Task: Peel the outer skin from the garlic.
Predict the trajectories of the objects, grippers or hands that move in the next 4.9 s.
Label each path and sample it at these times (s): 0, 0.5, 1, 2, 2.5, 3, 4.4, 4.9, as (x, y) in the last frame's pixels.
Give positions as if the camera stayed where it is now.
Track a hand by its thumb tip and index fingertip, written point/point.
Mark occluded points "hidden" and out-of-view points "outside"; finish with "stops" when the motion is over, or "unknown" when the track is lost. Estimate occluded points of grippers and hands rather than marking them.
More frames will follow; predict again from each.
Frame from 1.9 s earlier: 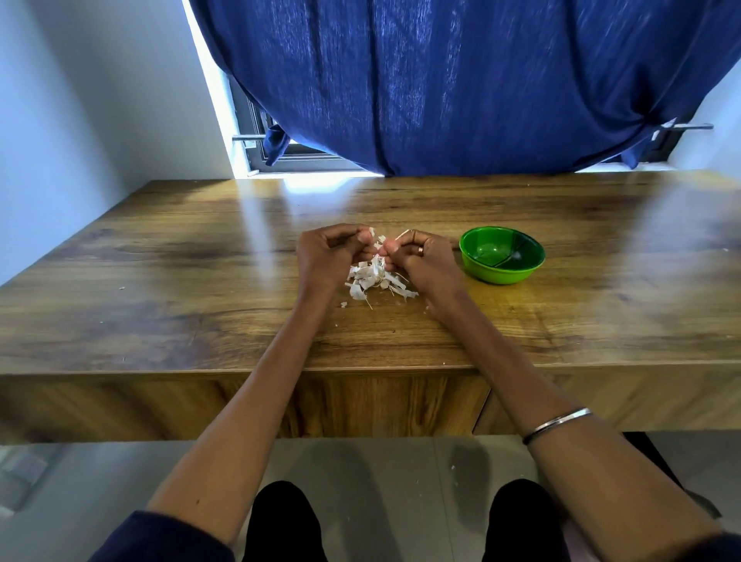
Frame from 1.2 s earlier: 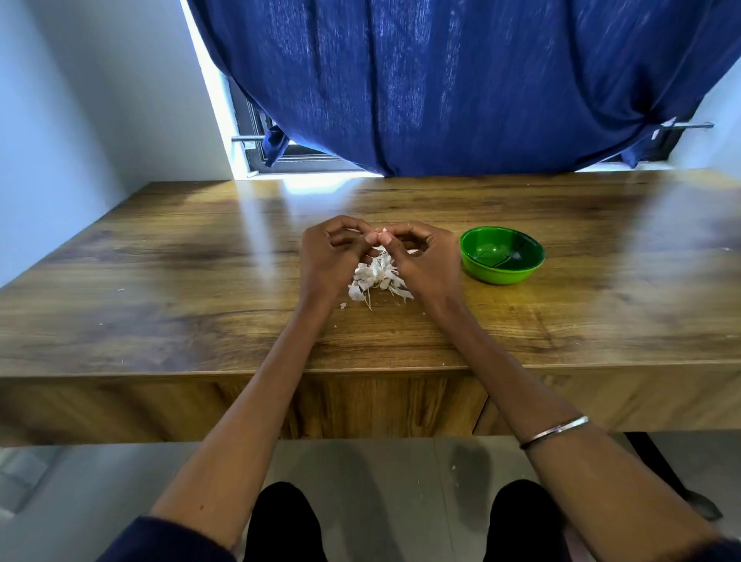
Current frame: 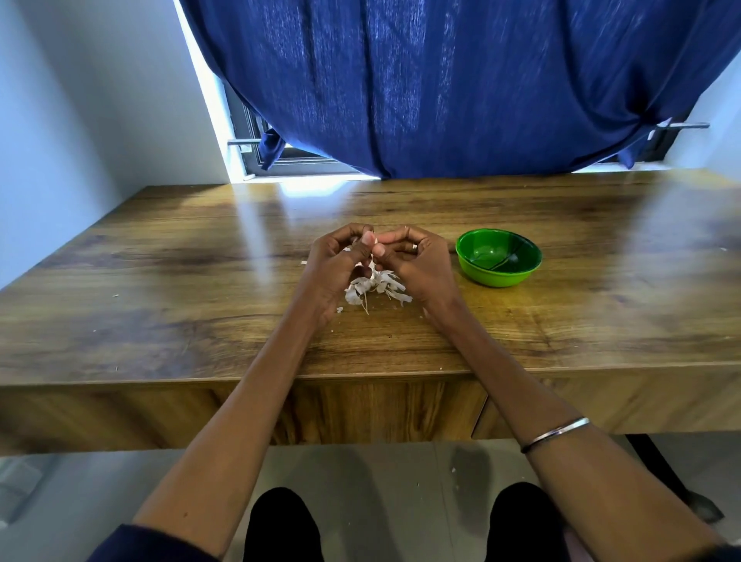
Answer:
left hand: (374, 235)/(377, 244) (374, 233)/(377, 240) (372, 235)/(366, 238) (369, 227)/(372, 226) (373, 239)/(373, 241) (378, 238)/(376, 235) (372, 239)/(372, 243) (379, 232)/(379, 237)
right hand: (372, 251)/(376, 244) (373, 244)/(384, 239) (373, 242)/(381, 232) (377, 242)/(388, 232) (372, 252)/(375, 242) (370, 254)/(378, 253) (373, 252)/(376, 248) (378, 246)/(376, 244)

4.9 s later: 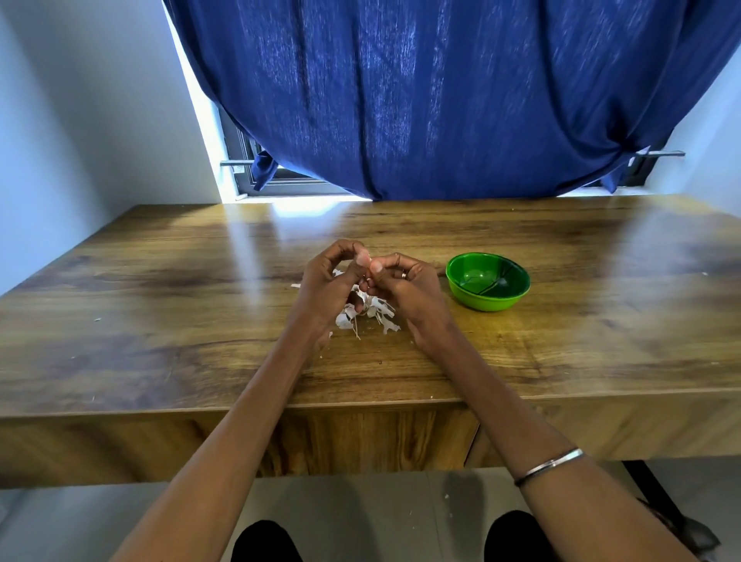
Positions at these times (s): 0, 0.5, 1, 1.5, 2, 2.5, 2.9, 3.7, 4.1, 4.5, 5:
left hand: (369, 256)/(369, 261) (374, 266)/(371, 266) (381, 261)/(370, 262) (372, 257)/(369, 255) (371, 256)/(371, 260) (370, 257)/(375, 260) (362, 249)/(365, 259) (363, 250)/(339, 242) (361, 251)/(346, 243) (361, 252)/(359, 240) (366, 260)/(363, 259)
right hand: (368, 270)/(367, 269) (365, 273)/(366, 278) (361, 262)/(375, 270) (370, 258)/(376, 264) (367, 261)/(373, 257) (368, 272)/(366, 266) (363, 264)/(368, 255) (371, 260)/(372, 251) (373, 260)/(371, 250) (371, 262)/(375, 253) (369, 270)/(374, 261)

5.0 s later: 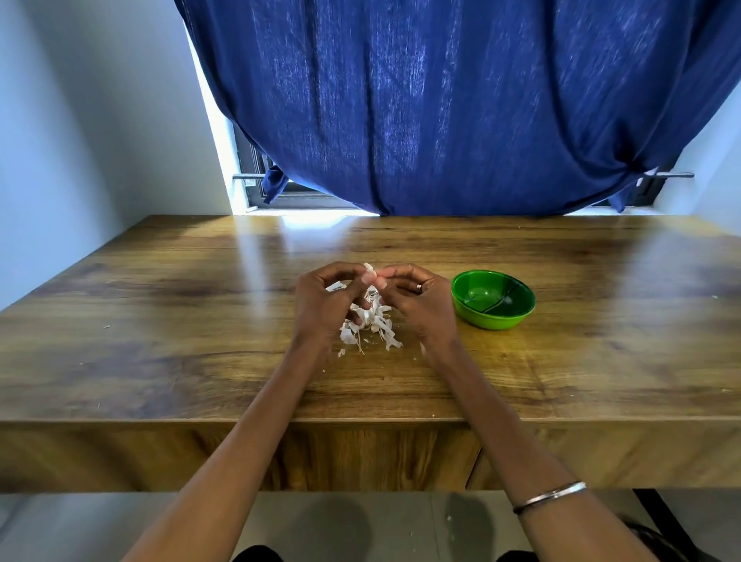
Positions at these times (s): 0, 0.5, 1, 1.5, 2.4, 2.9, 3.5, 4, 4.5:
left hand: (371, 276)/(368, 274) (365, 274)/(367, 276) (368, 269)/(367, 261) (368, 275)/(368, 273) (364, 264)/(367, 269) (370, 270)/(373, 268) (346, 274)/(357, 265) (370, 273)/(371, 276) (367, 283)/(369, 279)
right hand: (374, 285)/(379, 276) (372, 283)/(377, 276) (372, 279)/(381, 272) (370, 281)/(372, 280) (362, 280)/(364, 268) (366, 282)/(366, 280) (375, 278)/(383, 267) (370, 282)/(378, 273) (372, 290)/(376, 279)

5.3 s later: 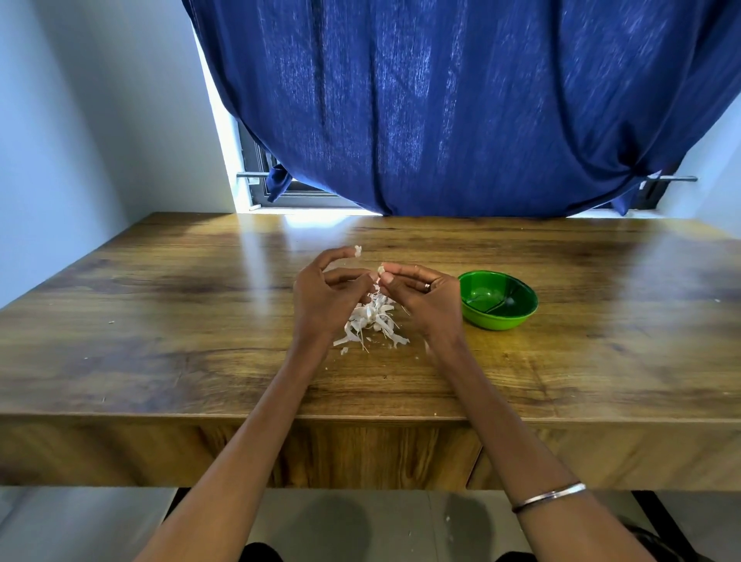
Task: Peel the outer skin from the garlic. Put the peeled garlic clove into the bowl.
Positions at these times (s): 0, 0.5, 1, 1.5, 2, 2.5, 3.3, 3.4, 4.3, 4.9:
small garlic clove: (381, 270) (377, 275) (375, 282) (377, 283) (368, 282) (370, 285) (372, 283) stops
left hand: (372, 274)/(359, 253) (380, 283)/(367, 253) (384, 286)/(363, 260) (384, 282)/(374, 260) (371, 280)/(360, 270) (370, 288)/(367, 275) (367, 280)/(361, 269) (375, 281)/(365, 271) (365, 279)/(364, 271) (372, 280)/(368, 278)
right hand: (382, 281)/(386, 268) (379, 285)/(378, 277) (371, 289)/(370, 284) (371, 288)/(367, 290) (366, 284)/(367, 270) (366, 291)/(370, 284) (380, 285)/(380, 277) (377, 284)/(381, 277) (384, 283)/(378, 283) (378, 281)/(381, 277)

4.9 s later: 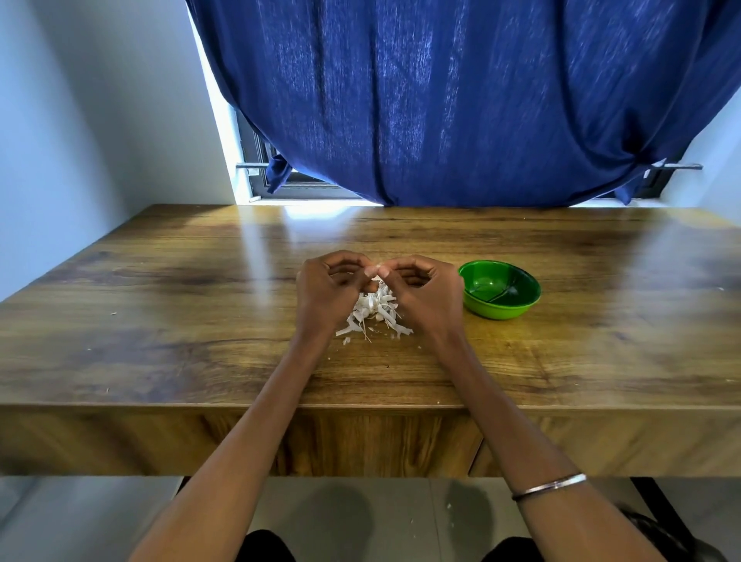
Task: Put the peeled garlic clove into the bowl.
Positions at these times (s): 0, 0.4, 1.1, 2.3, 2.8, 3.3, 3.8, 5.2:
small garlic clove: (376, 268) (378, 271) (377, 271) (375, 271) (378, 269) (378, 271) (379, 269) (489, 291)
right hand: (380, 270)/(384, 267) (382, 275)/(382, 267) (379, 279)/(379, 276) (379, 275)/(380, 262) (383, 272)/(381, 257) (380, 274)/(379, 266) (382, 274)/(382, 269) (481, 257)/(469, 250)

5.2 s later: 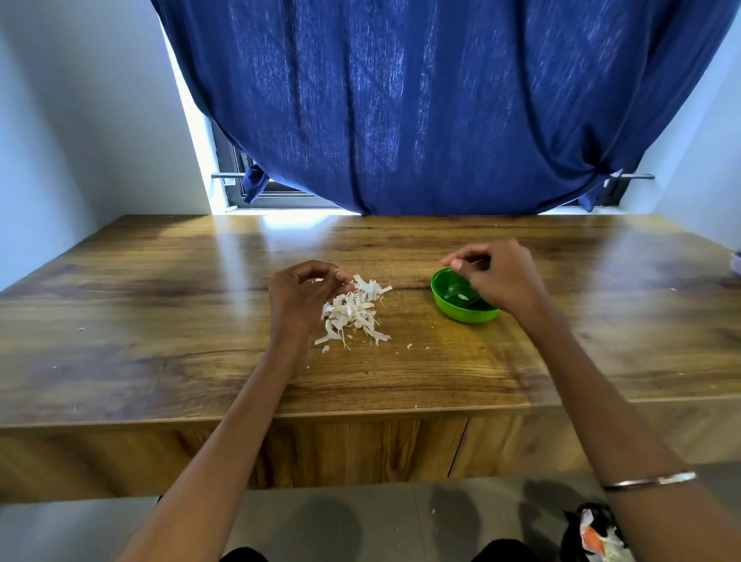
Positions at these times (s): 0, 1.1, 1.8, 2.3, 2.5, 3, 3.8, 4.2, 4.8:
left hand: (346, 275)/(342, 274) (353, 283)/(348, 277) (362, 281)/(356, 276) (345, 277)/(349, 279) (345, 274)/(351, 275) (342, 272)/(343, 273) (353, 276)/(352, 275) (354, 278)/(361, 283) (353, 276)/(349, 275)
right hand: (454, 264)/(442, 257) (359, 275)/(357, 276) (362, 280)/(362, 277) (356, 281)/(355, 278) (360, 281)/(352, 278) (354, 276)/(356, 274) (353, 284)/(351, 282) (355, 287)/(351, 287) (359, 279)/(359, 277)

